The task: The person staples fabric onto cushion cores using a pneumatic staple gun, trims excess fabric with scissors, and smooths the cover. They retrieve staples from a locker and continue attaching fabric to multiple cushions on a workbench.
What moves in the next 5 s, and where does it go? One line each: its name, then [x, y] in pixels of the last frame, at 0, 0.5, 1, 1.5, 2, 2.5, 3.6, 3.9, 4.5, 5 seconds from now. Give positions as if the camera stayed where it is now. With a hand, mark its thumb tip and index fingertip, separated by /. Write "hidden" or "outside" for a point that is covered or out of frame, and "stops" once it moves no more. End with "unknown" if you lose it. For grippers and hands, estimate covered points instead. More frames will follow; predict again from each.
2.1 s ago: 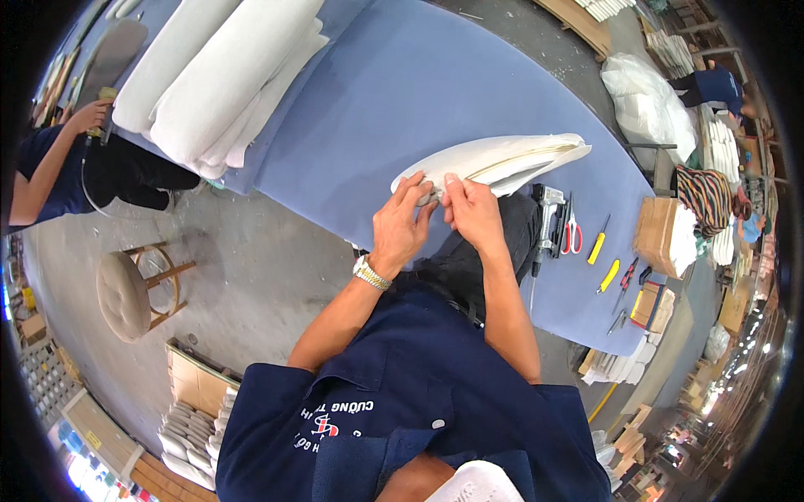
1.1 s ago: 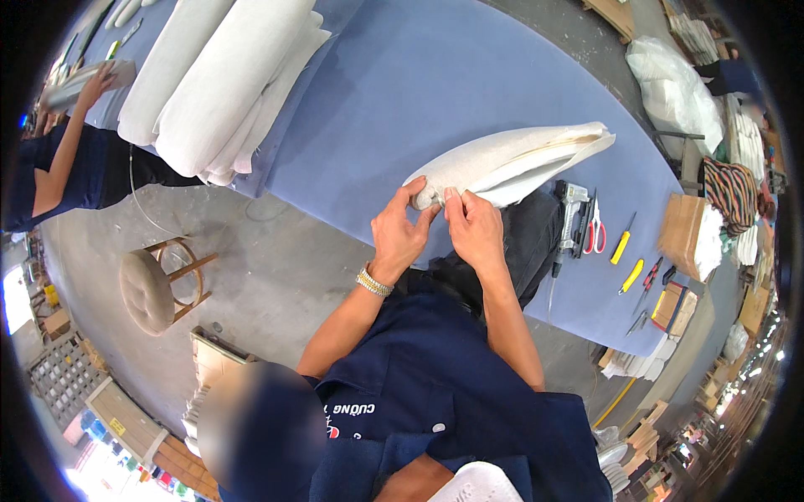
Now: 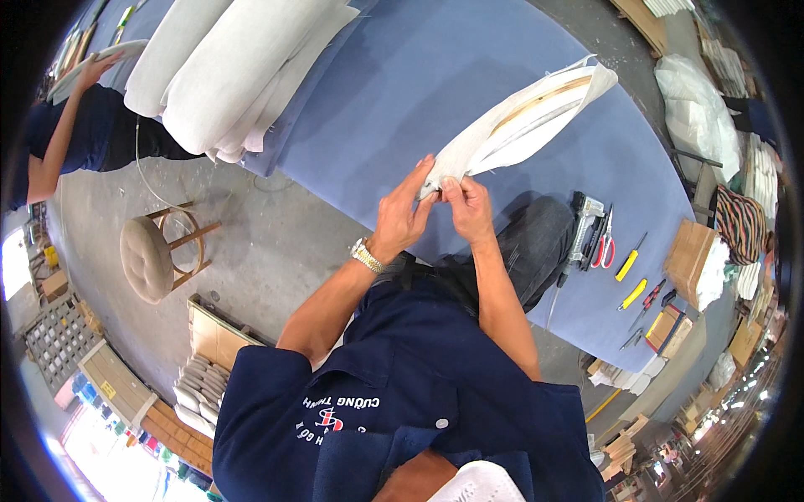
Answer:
light gray fabric-covered cushion: [518, 125] [524, 141] [532, 154] [525, 155] [522, 153] [525, 159] [525, 126] [527, 128] [532, 138] [529, 143]
silver pneumatic staple gun: [585, 228] [585, 228] [581, 229] [606, 266] [506, 242] [499, 258] [487, 211] [475, 210] [529, 228] [580, 199]
left hand: [431, 194]/[427, 159] [450, 195]/[436, 160] [465, 211]/[451, 170] [472, 210]/[457, 165] [470, 215]/[461, 166] [460, 238]/[469, 180] [433, 192]/[433, 152] [429, 197]/[435, 156] [449, 200]/[446, 157] [444, 219]/[441, 169]
right hand: [444, 180]/[439, 188] [455, 193]/[445, 203] [572, 237]/[590, 233] [595, 264]/[596, 259] [493, 258]/[501, 242] [490, 267]/[493, 250] [472, 231]/[479, 210] [465, 231]/[469, 206] [514, 244]/[523, 223] [574, 209]/[589, 186]

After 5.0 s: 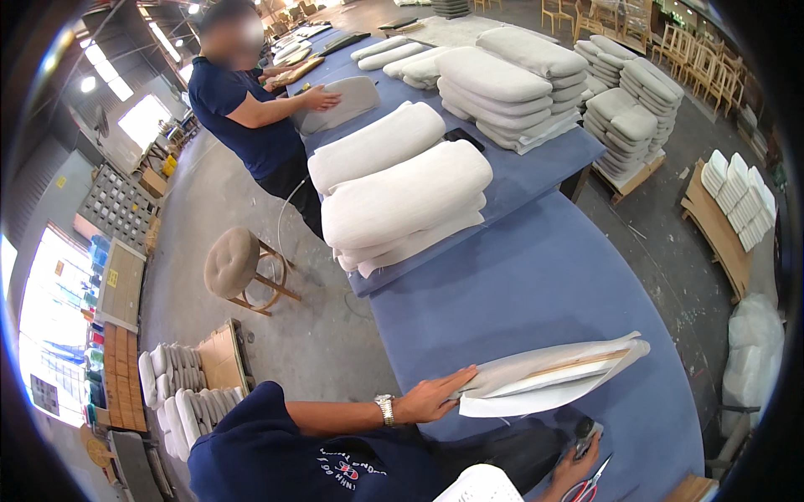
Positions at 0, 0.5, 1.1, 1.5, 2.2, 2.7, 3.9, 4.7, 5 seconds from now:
light gray fabric-covered cushion: [553, 376] [548, 388] [470, 427] [491, 433] [504, 434] [508, 435] [467, 429] [470, 427] [461, 424]
left hand: [454, 404]/[474, 367] [457, 415]/[482, 379] [367, 434]/[395, 405] [401, 444]/[441, 408] [497, 467]/[546, 433] [497, 473]/[548, 440] [498, 442]/[557, 410] [523, 427]/[567, 404] [519, 427]/[562, 401]
right hand: [573, 451]/[598, 434] [599, 458]/[609, 452] [533, 450]/[561, 435] [554, 448]/[563, 447] [539, 457]/[546, 457] [547, 453]/[539, 459] [558, 436]/[545, 445] [565, 421]/[550, 433] [556, 416]/[553, 411]

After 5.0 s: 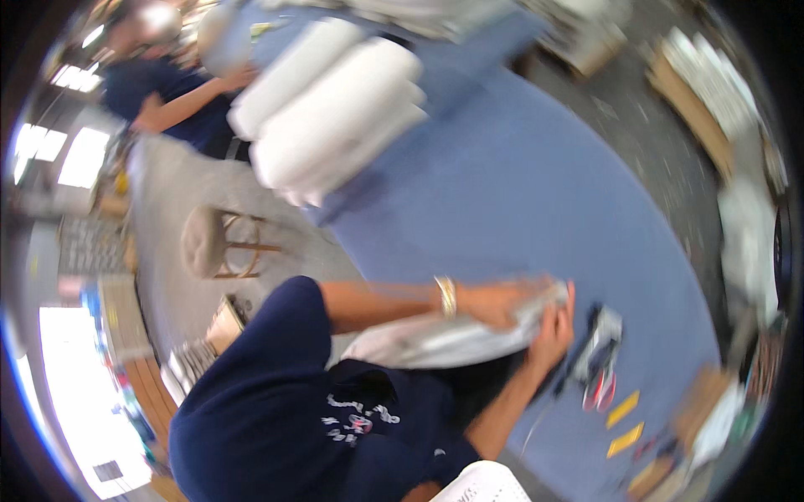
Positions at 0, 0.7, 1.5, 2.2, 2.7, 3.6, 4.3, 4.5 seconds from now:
light gray fabric-covered cushion: [452, 333] [479, 323] [468, 330] [473, 327] [466, 325] [437, 314] stops
silver pneumatic staple gun: [595, 348] [595, 348] [595, 366] [560, 353] [570, 355] [537, 345] [509, 350] [524, 346]
left hand: [513, 324]/[552, 287] [536, 309]/[547, 272] [538, 321]/[550, 285] [535, 320]/[550, 284] [533, 330]/[560, 288] [493, 314]/[504, 275] [484, 315]/[519, 279] [483, 308]/[518, 277]
right hand: [550, 305]/[546, 299] [541, 309]/[529, 309] [583, 363]/[599, 356] [544, 359]/[566, 337] [554, 354]/[566, 343] [506, 346]/[526, 335] [494, 351]/[522, 334] [504, 344]/[534, 328]

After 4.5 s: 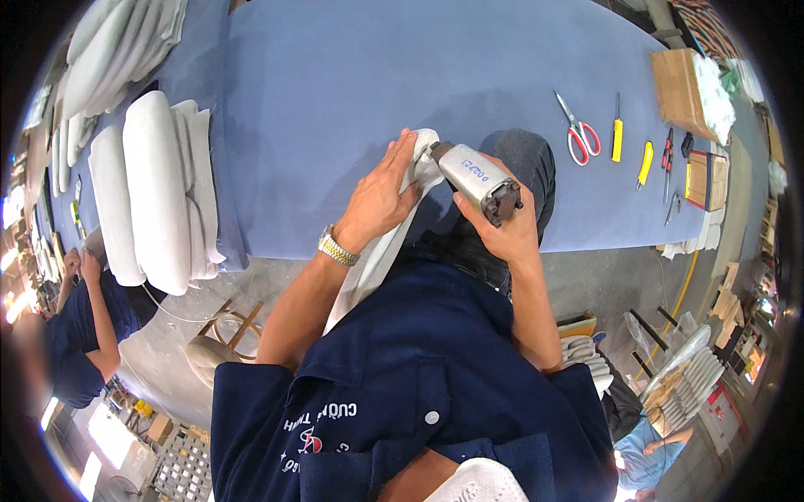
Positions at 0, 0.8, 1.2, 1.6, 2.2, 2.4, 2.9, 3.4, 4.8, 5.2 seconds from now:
light gray fabric-covered cushion: [382, 236] [379, 224] [382, 218] [385, 222] [383, 228] [393, 226] [381, 228] [381, 225] [370, 203] [372, 192]
silver pneumatic staple gun: [476, 182] [456, 173] [450, 179] [453, 169] [467, 172] [473, 182] [552, 109] [522, 96] stops
left hand: [412, 187]/[411, 134] [403, 181]/[407, 134] [403, 183]/[408, 133] [408, 180]/[406, 131] [423, 176]/[401, 137] [429, 186]/[396, 142] [456, 224]/[438, 174] [452, 225]/[435, 181] [395, 198]/[377, 170] [381, 197]/[361, 170]
right hand: [457, 199]/[468, 161] [442, 191]/[447, 153] [443, 193]/[443, 148] [445, 186]/[445, 149] [453, 190]/[455, 157] [456, 198]/[462, 166] [532, 121]/[545, 96] [433, 123]/[437, 134] [412, 91]/[417, 90] [430, 93]/[435, 94]

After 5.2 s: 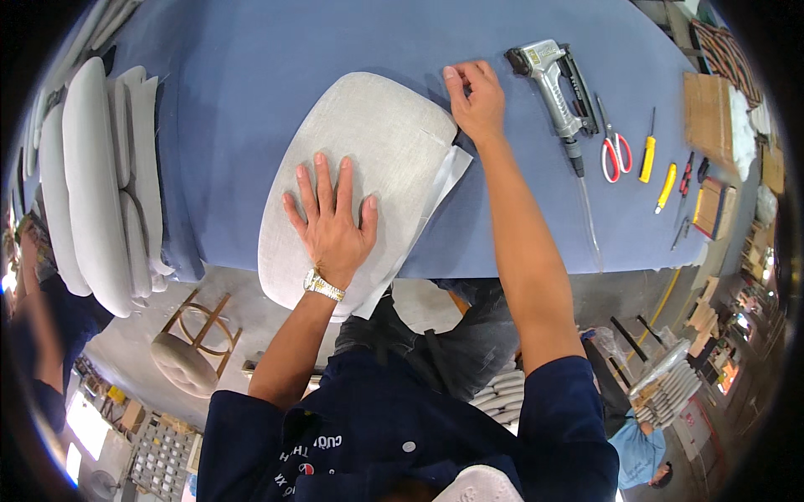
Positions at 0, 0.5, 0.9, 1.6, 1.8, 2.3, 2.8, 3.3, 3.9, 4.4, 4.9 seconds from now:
light gray fabric-covered cushion: [358, 191] [360, 195] [405, 31] [396, 271] [317, 241] [419, 81] [410, 135] [310, 248] [272, 173] [359, 110] [485, 279]
left hand: [369, 199]/[345, 161] [300, 215]/[272, 211] [325, 270]/[273, 214] [694, 187]/[226, 63] [423, 209]/[234, 53] outside unknown
right hand: [447, 69]/[451, 72] [443, 91]/[450, 109] unknown

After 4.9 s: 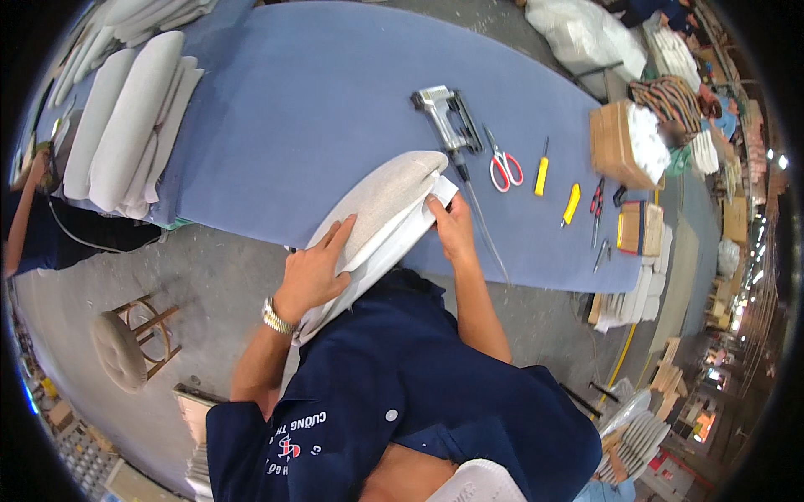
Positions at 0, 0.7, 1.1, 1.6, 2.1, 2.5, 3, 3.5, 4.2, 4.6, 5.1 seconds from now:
light gray fabric-covered cushion: [374, 232] [382, 223] [382, 221] [378, 215] [379, 212] [377, 220] [378, 211] [376, 207] [379, 207] [382, 210] [362, 211]
silver pneumatic staple gun: [448, 119] [448, 119] [448, 119] [448, 119] [447, 114] [483, 193] [471, 208] [467, 203] [463, 203] [461, 197] [470, 231]
left hand: [339, 269]/[351, 212] [357, 277]/[361, 217] [399, 191]/[398, 167] [416, 199]/[399, 157] [424, 198]/[406, 158] [423, 205]/[412, 165] [421, 206]/[407, 162] [415, 206]/[407, 160] [413, 199]/[404, 155] [417, 199]/[404, 159] [397, 198]/[380, 148]
right hand: [431, 189]/[430, 185] [436, 201]/[441, 201] [419, 187]/[427, 199] [426, 184]/[421, 196] [441, 133]/[453, 117] [470, 217]/[478, 187] [453, 225]/[464, 199] [451, 225]/[458, 188] [447, 220]/[455, 189] [446, 217]/[452, 182] [453, 244]/[469, 215]

